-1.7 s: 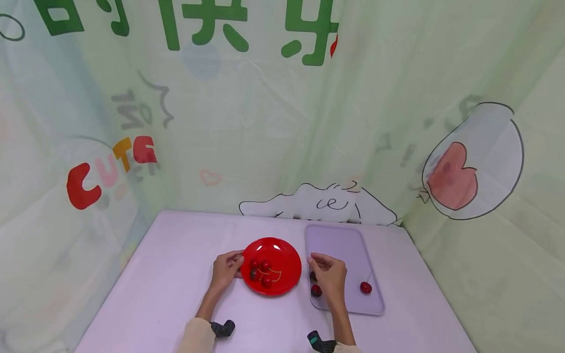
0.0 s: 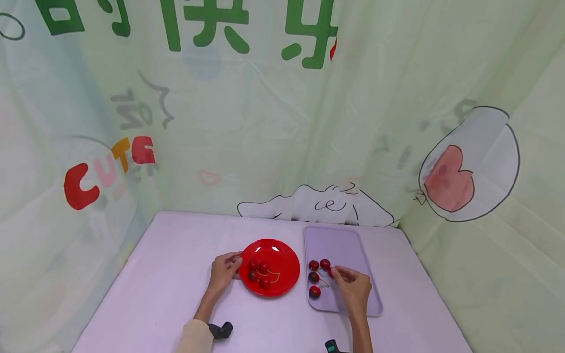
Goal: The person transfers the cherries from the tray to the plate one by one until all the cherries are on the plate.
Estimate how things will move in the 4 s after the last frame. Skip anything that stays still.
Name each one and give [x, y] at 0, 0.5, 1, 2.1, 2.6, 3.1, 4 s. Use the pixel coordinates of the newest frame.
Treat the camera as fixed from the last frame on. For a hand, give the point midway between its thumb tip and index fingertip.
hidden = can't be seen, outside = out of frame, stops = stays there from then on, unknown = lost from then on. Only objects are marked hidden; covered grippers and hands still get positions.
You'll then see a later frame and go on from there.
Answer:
right hand: [347, 267] [347, 272] [343, 279] [340, 282] [338, 281] [339, 278] [341, 277]

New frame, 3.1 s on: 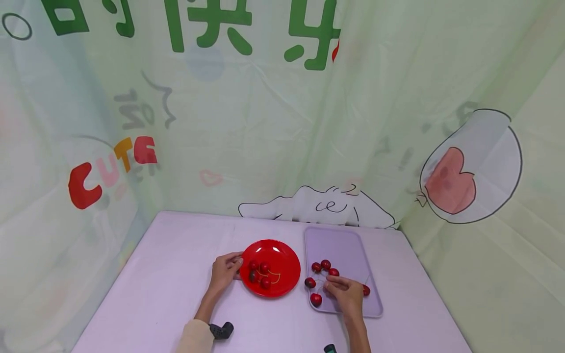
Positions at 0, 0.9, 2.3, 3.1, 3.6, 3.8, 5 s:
pair of red cherries with stems: [313, 291] [314, 291] [314, 284] [311, 281] [309, 278] [309, 278] [301, 275]
right hand: [340, 279] [341, 278] [342, 273] [340, 273] [338, 271] [338, 270] [330, 265]

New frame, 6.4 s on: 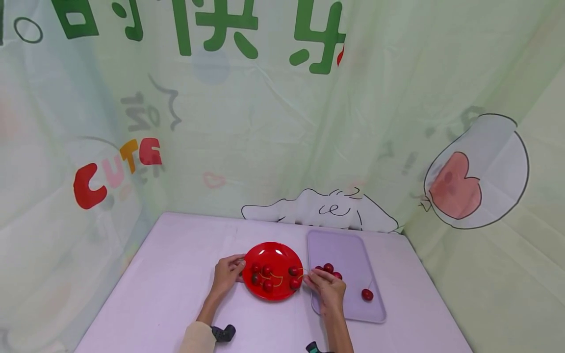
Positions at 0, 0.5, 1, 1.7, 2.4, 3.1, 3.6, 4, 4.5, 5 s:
pair of red cherries with stems: [294, 278] [291, 278] [289, 279] [286, 280] [283, 282] stops
right hand: [325, 268] [321, 268] [319, 269] [316, 270] [314, 269] [310, 270] [308, 271] [306, 272] [308, 272] [313, 270]

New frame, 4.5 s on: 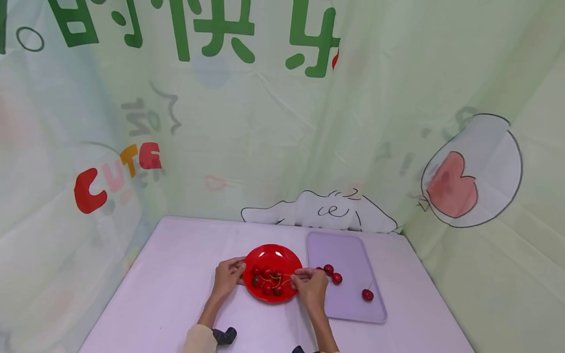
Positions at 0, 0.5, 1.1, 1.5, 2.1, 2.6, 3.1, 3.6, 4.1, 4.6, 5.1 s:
right hand: [307, 273] [313, 271] [330, 267] [342, 264] [363, 263] [376, 266] [385, 268] [388, 274] [386, 276] stops

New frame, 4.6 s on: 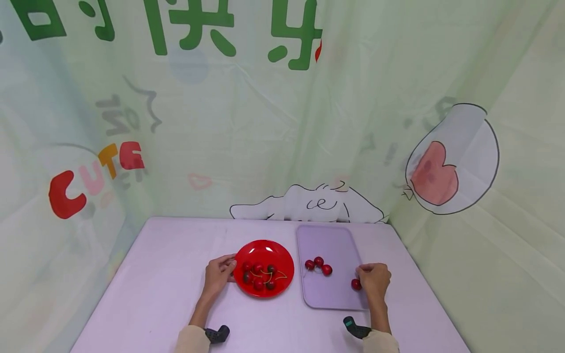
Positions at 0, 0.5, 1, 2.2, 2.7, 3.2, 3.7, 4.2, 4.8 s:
single red cherry: [356, 284] [356, 285] [356, 284] [342, 273] [333, 270] [330, 269] [322, 269] [313, 267] [301, 267]
right hand: [374, 267] [374, 268] [374, 266] [362, 258] [355, 256] [351, 255] [342, 254] [333, 252] [321, 252]

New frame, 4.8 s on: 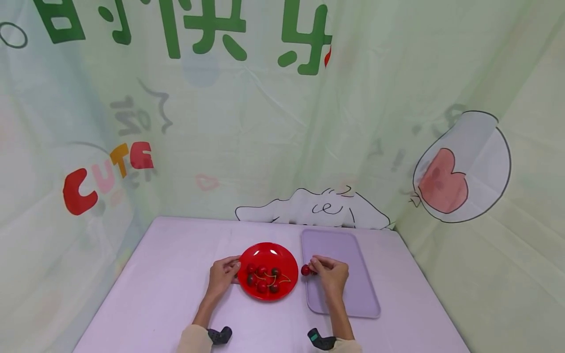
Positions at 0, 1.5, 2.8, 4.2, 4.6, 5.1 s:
single red cherry: [305, 271] [288, 270] stops
right hand: [326, 257] [309, 256] [303, 253] [301, 265] [314, 262] [329, 265]

